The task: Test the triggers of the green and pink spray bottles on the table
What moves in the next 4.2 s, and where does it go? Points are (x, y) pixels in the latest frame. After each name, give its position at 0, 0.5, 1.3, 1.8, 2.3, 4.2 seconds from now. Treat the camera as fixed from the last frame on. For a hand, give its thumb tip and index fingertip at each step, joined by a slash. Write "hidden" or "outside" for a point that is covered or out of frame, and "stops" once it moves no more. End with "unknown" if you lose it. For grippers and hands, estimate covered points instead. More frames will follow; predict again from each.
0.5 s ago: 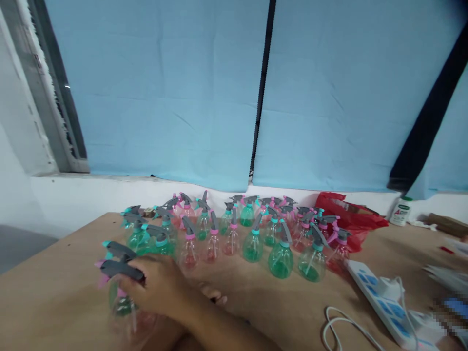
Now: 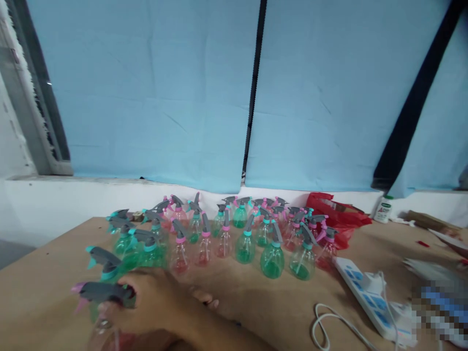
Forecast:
pink spray bottle: (111, 327) (117, 318) stops
green spray bottle: (273, 255) (273, 255) (248, 278) (239, 274) (239, 273) (267, 273)
right hand: (99, 316)/(112, 299) (276, 229)/(286, 217) (239, 257)/(234, 249) (232, 257)/(230, 254) (231, 257)/(225, 250) (262, 251)/(261, 244)

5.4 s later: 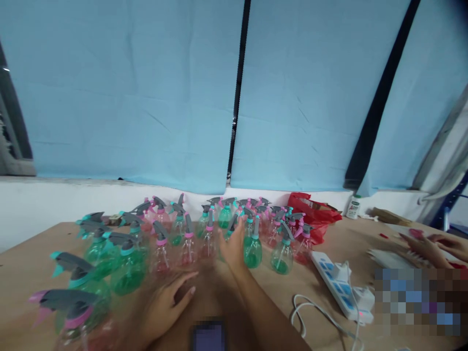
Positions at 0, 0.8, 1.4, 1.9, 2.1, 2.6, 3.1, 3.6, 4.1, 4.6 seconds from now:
green spray bottle: (232, 237) (224, 269) (223, 272) (221, 271) (220, 273) (220, 272) (218, 278) (216, 276) (228, 249) (228, 240)
left hand: (193, 288)/(198, 275) (195, 299)/(199, 283) stops
right hand: (222, 232)/(239, 216) (217, 254)/(215, 250) (213, 252)/(210, 250) (211, 251)/(207, 249) (212, 252)/(208, 249) (212, 255)/(211, 256) (209, 258)/(207, 258) (212, 253)/(210, 252) (227, 240)/(234, 227) (222, 235)/(228, 222)

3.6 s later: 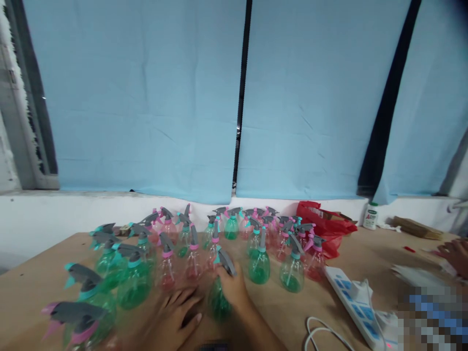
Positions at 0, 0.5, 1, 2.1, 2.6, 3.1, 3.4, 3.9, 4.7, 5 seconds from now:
green spray bottle: (221, 292) (235, 262) (235, 252) (240, 255) stops
pink spray bottle: (215, 246) (215, 246) (215, 246) (215, 290) (219, 296) (217, 296) (217, 295) stops
right hand: (217, 266)/(216, 265) (233, 253)/(240, 239) (227, 247)/(234, 233) (206, 267)/(203, 264) (208, 269)/(204, 267) (212, 271)/(209, 269) (210, 271)/(210, 262) unknown

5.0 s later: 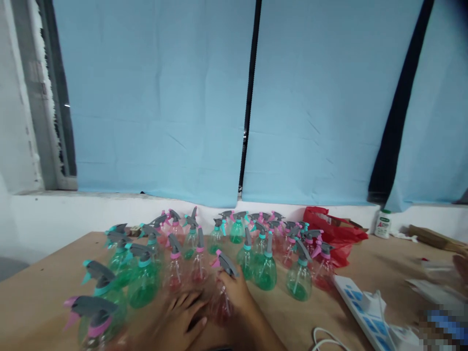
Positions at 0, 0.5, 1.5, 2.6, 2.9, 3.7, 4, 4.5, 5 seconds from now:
pink spray bottle: (222, 294) (228, 283) (225, 246) stops
pink spray bottle: (199, 263) (199, 263) (198, 257) (219, 291) stops
left hand: (206, 320)/(209, 302) (205, 320)/(208, 303) (204, 322)/(210, 303) (200, 319)/(204, 311) stops
right hand: (217, 273)/(215, 262) (225, 260)/(227, 248) (194, 243)/(202, 225) (210, 267)/(205, 264) (213, 269)/(210, 269) (214, 270)/(210, 265) (214, 270)/(210, 266) (214, 268)/(209, 265) (208, 266)/(205, 264)

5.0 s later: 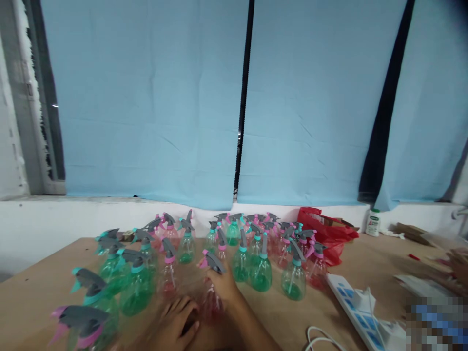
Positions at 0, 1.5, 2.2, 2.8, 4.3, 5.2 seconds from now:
pink spray bottle: (214, 293) (200, 262) stops
pink spray bottle: (170, 273) (166, 271) (195, 269) (220, 287) stops
left hand: (195, 322)/(199, 314) (192, 318)/(200, 315) (198, 313)/(198, 325) (198, 309)/(202, 293) (198, 315)/(202, 307) (197, 316)/(202, 308)
right hand: (203, 269)/(201, 267) (160, 252)/(168, 231) (197, 251)/(196, 237) (217, 264)/(215, 253) (216, 271)/(212, 271) (212, 271)/(210, 270)

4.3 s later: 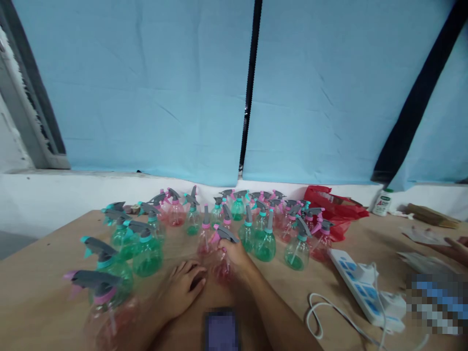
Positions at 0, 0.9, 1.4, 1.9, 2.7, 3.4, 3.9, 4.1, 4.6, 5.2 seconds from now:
pink spray bottle: (223, 258) (221, 259) (216, 256) (178, 239) stops
green spray bottle: (147, 252) (147, 252) (147, 252) (147, 252) (142, 255) (214, 251) (218, 259) (219, 261) (219, 261) hidden
left hand: (203, 279)/(206, 273) (202, 280)/(206, 273) (202, 281)/(205, 273) (201, 283)/(206, 275) (199, 287)/(207, 273) (201, 281)/(204, 272) stops
right hand: (219, 243)/(215, 243) (216, 243)/(214, 242) (215, 230)/(214, 235) (173, 217)/(175, 215) (142, 230)/(147, 227) (206, 223)/(210, 223) unknown

